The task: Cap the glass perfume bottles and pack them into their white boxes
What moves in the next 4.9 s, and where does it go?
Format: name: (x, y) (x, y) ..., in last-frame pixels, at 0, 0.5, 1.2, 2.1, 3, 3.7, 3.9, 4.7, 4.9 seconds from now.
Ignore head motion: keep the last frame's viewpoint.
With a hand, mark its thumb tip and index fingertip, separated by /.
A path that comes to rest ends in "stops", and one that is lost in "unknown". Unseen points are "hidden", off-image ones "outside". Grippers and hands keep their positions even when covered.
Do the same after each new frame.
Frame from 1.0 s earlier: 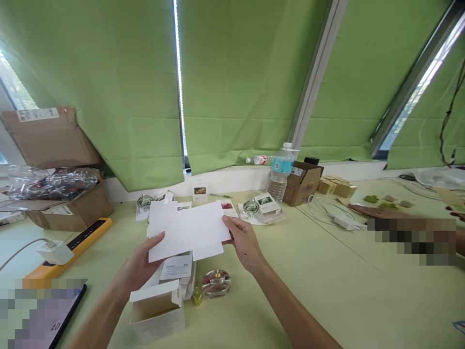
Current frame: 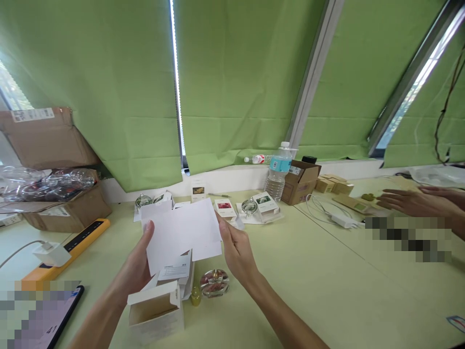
white cardboard insert: (183, 232) (191, 232) (200, 226) (202, 231) (202, 233) (199, 233) (195, 230) (192, 225) (192, 224)
left hand: (154, 220)/(178, 224) (156, 225)/(186, 222) (196, 231)/(201, 217) (198, 235)/(202, 223) (195, 239)/(201, 226) (193, 235)/(198, 227) (188, 229)/(192, 229) (183, 227)/(189, 230) (183, 227)/(189, 230)
right hand: (221, 224)/(211, 211) (210, 233)/(210, 213) (219, 226)/(213, 210) (221, 226)/(213, 216) (217, 232)/(208, 228) (221, 227)/(209, 226) (220, 232)/(212, 215) (210, 243)/(207, 219) (210, 244)/(204, 226)

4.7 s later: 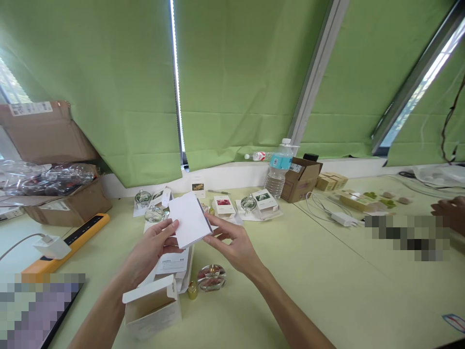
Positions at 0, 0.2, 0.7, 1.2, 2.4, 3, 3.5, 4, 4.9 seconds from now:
white cardboard insert: (190, 220) (189, 219) (190, 219) (194, 227) (138, 308) (153, 280) (156, 276) (148, 287) (153, 290)
white perfume box: (153, 308) (153, 308) (153, 308) (153, 308) hidden (160, 322) (158, 321) stops
left hand: (180, 223)/(186, 226) (180, 223)/(186, 226) (181, 222)/(189, 218) (187, 233)/(195, 221) (129, 339)/(135, 311) (142, 332)/(138, 309) (139, 332)/(134, 311) (142, 328)/(131, 310) (142, 322)/(132, 301)
right hand: (207, 239)/(205, 215) (207, 240)/(202, 221) (204, 243)/(207, 210) (204, 238)/(203, 232) (143, 345)/(152, 309) (154, 298)/(163, 285) (163, 294)/(168, 277) (164, 297)/(169, 286) (168, 289)/(168, 273)

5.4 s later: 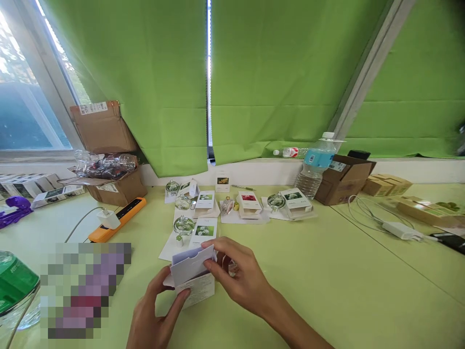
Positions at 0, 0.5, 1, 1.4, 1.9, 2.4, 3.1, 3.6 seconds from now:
left hand: (184, 290)/(170, 269) (184, 289)/(171, 269) (184, 288)/(173, 269) (183, 289)/(173, 269) (183, 292)/(173, 269) (182, 294)/(175, 275) (183, 291)/(171, 263) (186, 292)/(184, 279)
right hand: (210, 266)/(203, 248) (212, 266)/(207, 266) (216, 273)/(204, 269) (212, 278)/(203, 275) (212, 280)/(204, 279) (210, 279)/(204, 278) (227, 254)/(216, 248) (250, 255)/(238, 242)

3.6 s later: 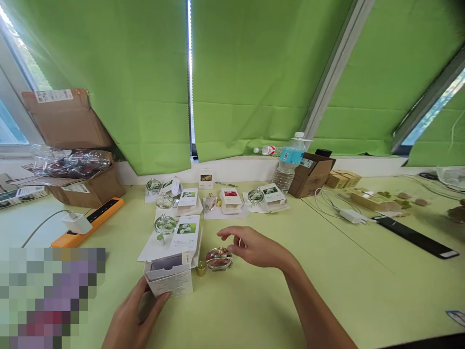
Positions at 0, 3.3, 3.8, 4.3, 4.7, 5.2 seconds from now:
round pink glass perfume bottle: (219, 259) (219, 259) (219, 259) (219, 259) (246, 240) (243, 239)
right hand: (229, 248)/(219, 236) (217, 276)/(217, 285) (238, 231)/(229, 230) (246, 228)/(241, 235) (245, 229)/(240, 237) (242, 229)/(243, 241)

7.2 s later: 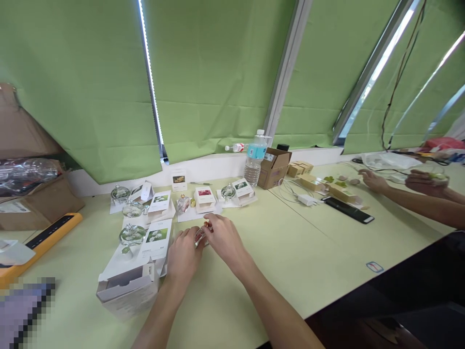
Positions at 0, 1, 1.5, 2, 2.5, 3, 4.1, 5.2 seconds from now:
gold perfume cap: hidden (190, 257) (190, 258) (206, 216) (207, 220) (208, 221) (206, 227) (207, 227)
left hand: (201, 238)/(201, 237) (178, 220)/(183, 230) (180, 221)/(184, 227) (185, 222)/(186, 225) (204, 237)/(202, 231) (203, 238)/(203, 234) (202, 240)/(203, 231) (113, 305)/(99, 289)
right hand: (208, 227)/(204, 222) (196, 260)/(194, 256) (196, 263)/(192, 266) (209, 213)/(206, 208) (210, 216)/(205, 209) (207, 224)/(201, 219) (215, 219)/(207, 220) (207, 240)/(212, 238)

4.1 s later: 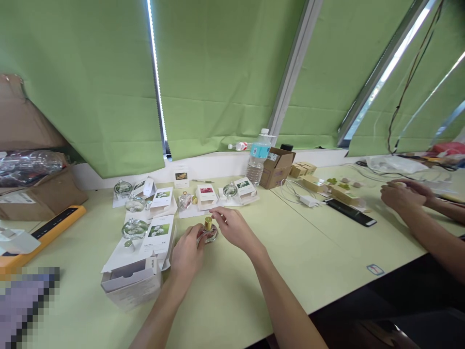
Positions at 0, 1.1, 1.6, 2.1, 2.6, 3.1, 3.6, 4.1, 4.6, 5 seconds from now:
white cardboard insert: (129, 270) (129, 270) (129, 270) (138, 273) (175, 275) (203, 239) (205, 242) (200, 238) (200, 243) (200, 246)
white perfume box: (134, 283) (134, 283) (138, 283) (144, 282) (178, 295) (204, 265) (206, 261) (202, 254) stops
round pink glass perfume bottle: (209, 234) (207, 235) (207, 234) (207, 234) (210, 231) (203, 222) (202, 226) (204, 228) (202, 235) (199, 239)
gold perfume cap: (209, 224) (209, 224) (209, 224) (209, 223) (213, 219) (220, 207) (215, 212) (213, 217) (207, 224) (210, 230)
left hand: (203, 236)/(205, 228) (117, 295)/(104, 280) (120, 294)/(122, 276) (120, 304)/(125, 283) (160, 298)/(165, 287) (192, 247)/(200, 245) (191, 250)/(198, 246) (188, 249)/(190, 244) (192, 251)/(193, 231) (194, 253)/(194, 232)
right hand: (217, 217)/(209, 217) (209, 237)/(214, 235) (208, 235)/(215, 235) (209, 236)/(216, 235) (211, 229)/(216, 229) (216, 220)/(213, 215) (209, 227)/(217, 229) (210, 230)/(211, 231) (209, 240)/(209, 237) (205, 242)/(212, 243)

